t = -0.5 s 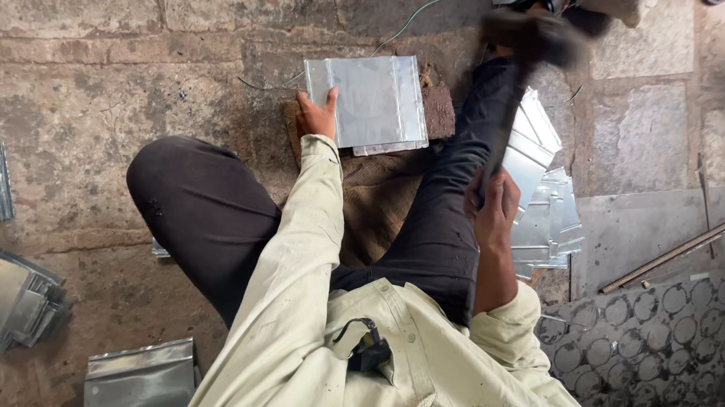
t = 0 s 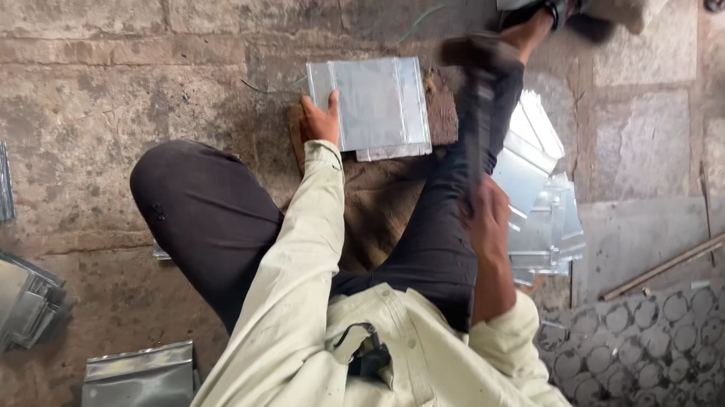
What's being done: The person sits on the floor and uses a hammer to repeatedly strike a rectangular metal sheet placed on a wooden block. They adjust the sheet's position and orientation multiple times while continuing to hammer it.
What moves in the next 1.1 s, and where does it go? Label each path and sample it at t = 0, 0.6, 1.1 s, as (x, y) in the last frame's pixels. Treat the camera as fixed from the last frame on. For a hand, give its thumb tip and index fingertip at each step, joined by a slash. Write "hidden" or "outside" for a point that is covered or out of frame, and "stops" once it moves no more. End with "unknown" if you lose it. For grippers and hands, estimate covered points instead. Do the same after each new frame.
hammer: (480, 111) (470, 131) (437, 152)
right hand: (484, 187)/(468, 201) (465, 196)/(452, 208) (438, 208)/(435, 223)

